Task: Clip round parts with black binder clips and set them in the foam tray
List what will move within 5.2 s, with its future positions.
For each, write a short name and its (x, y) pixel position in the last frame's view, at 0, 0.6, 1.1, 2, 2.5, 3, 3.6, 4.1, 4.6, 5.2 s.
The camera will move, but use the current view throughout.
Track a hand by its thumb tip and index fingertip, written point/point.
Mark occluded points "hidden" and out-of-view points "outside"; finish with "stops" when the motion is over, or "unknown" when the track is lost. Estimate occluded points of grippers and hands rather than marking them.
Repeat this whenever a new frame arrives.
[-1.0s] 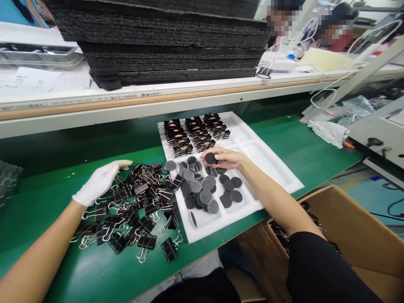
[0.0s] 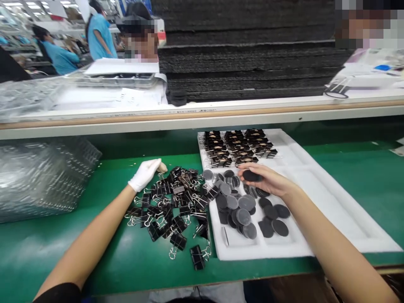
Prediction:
left hand: (161, 159)/(165, 169) (159, 166)/(150, 147) (165, 166)/(156, 161) (158, 164)/(164, 150) (161, 170)/(162, 150) (153, 155)/(161, 155) (154, 156)/(156, 162) (161, 166)/(153, 144) (153, 156)/(156, 160) (151, 153)/(148, 167)

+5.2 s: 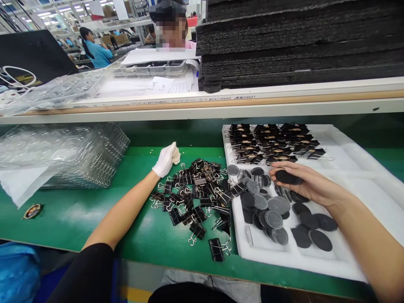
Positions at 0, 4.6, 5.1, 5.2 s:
round copper-rimmed part: (33, 211) (149, 169) (158, 160) (158, 160)
left hand: (176, 141)/(171, 155) (165, 170)/(158, 156) (172, 161)/(166, 150) (172, 161)/(166, 149)

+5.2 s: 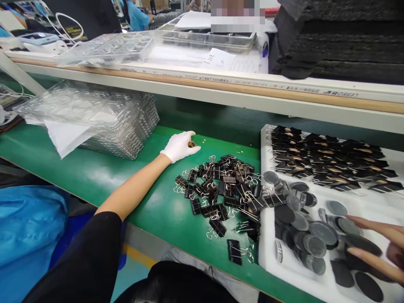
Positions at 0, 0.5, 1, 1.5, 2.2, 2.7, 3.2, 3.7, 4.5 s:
round copper-rimmed part: (191, 144) (187, 136) (198, 139) (250, 143) (256, 151) (255, 154) (272, 150) (256, 166) (273, 174)
small gray disc: hidden (299, 193) (253, 162) (277, 145) (268, 146) (257, 152) (273, 150) (257, 166) (273, 177)
black binder clip: hidden hidden hidden hidden hidden hidden (218, 164) (254, 148) (262, 163)
left hand: (199, 148)/(194, 134) (197, 139)/(193, 129) (203, 143)/(203, 130) (250, 148)/(260, 134) (267, 163)/(276, 144) (263, 154)/(262, 134) (215, 168)/(203, 163) (252, 140)/(229, 151) (252, 173)/(225, 162)

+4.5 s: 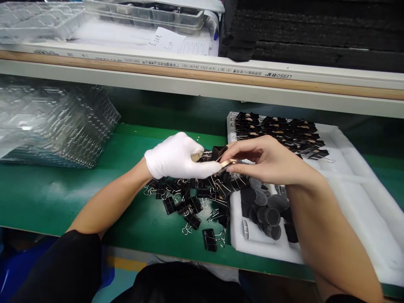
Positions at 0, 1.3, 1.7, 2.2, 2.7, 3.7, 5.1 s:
round copper-rimmed part: (229, 163) (260, 121) (248, 128) (223, 160) (223, 156) (241, 152) (221, 146)
small gray disc: (229, 166) (263, 123) (250, 129) (225, 159) (225, 158) (242, 154) (222, 149)
black binder clip: (219, 154) (253, 138) (246, 143) (231, 170) (240, 163) (254, 150) (232, 147)
black binder clip: hidden hidden (193, 159) (211, 143) (212, 142) (226, 156) (208, 143)
left hand: (213, 164)/(185, 158) (204, 150)/(180, 156) (189, 161)/(178, 167) (203, 144)/(182, 150) (213, 154)/(185, 155) (218, 165)/(196, 166) (215, 148)/(202, 156)
right hand: (226, 171)/(223, 167) (257, 119)/(251, 124) (245, 125)/(237, 130) (215, 168)/(211, 164) (213, 168)/(214, 168) (238, 160)/(231, 151) (218, 152)/(215, 148)

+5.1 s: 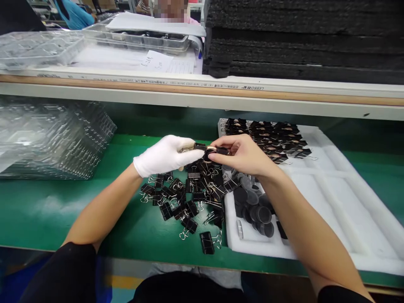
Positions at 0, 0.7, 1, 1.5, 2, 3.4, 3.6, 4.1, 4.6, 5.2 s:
round copper-rimmed part: (211, 151) (234, 149) (311, 144) (309, 153) (310, 156) (305, 158) stops
black binder clip: (222, 151) (241, 149) (320, 145) (317, 154) (318, 156) (313, 159) stops
black binder clip: (200, 149) (217, 150) (296, 144) (298, 153) (300, 155) (296, 159) stops
right hand: (208, 157)/(206, 153) (228, 153)/(225, 152) (297, 148)/(291, 144) (304, 155)/(300, 152) (304, 159)/(303, 152) (328, 161)/(320, 158) (328, 161)/(319, 159) stops

